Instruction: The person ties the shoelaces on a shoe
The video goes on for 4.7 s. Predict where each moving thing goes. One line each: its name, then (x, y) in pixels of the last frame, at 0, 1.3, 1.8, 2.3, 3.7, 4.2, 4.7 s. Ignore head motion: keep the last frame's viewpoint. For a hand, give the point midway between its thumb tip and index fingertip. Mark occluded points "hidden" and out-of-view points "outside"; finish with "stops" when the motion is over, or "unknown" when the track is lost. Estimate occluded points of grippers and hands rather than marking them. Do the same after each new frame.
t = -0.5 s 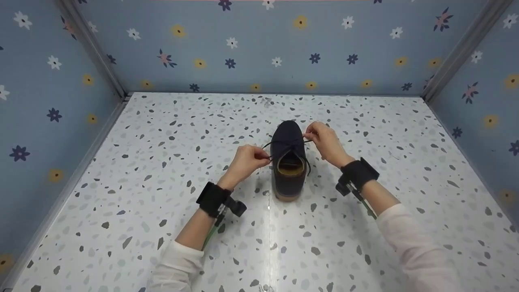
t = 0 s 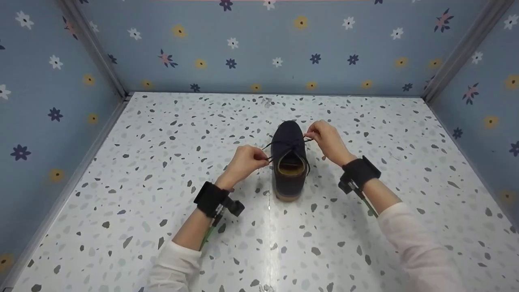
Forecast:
right hand: (302, 131) (306, 133) (307, 134) (309, 134) (314, 137) stops

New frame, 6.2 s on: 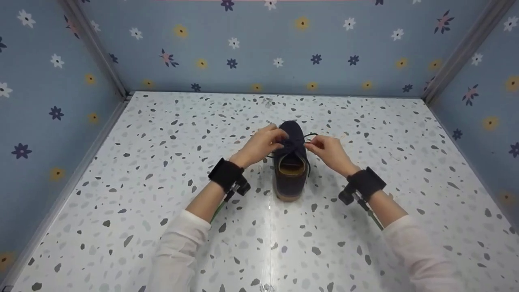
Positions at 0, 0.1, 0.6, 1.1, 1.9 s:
left hand: (278, 138) (284, 139) (290, 141) (284, 142) (277, 142)
right hand: (303, 143) (303, 144) (299, 144) (293, 144) (301, 138)

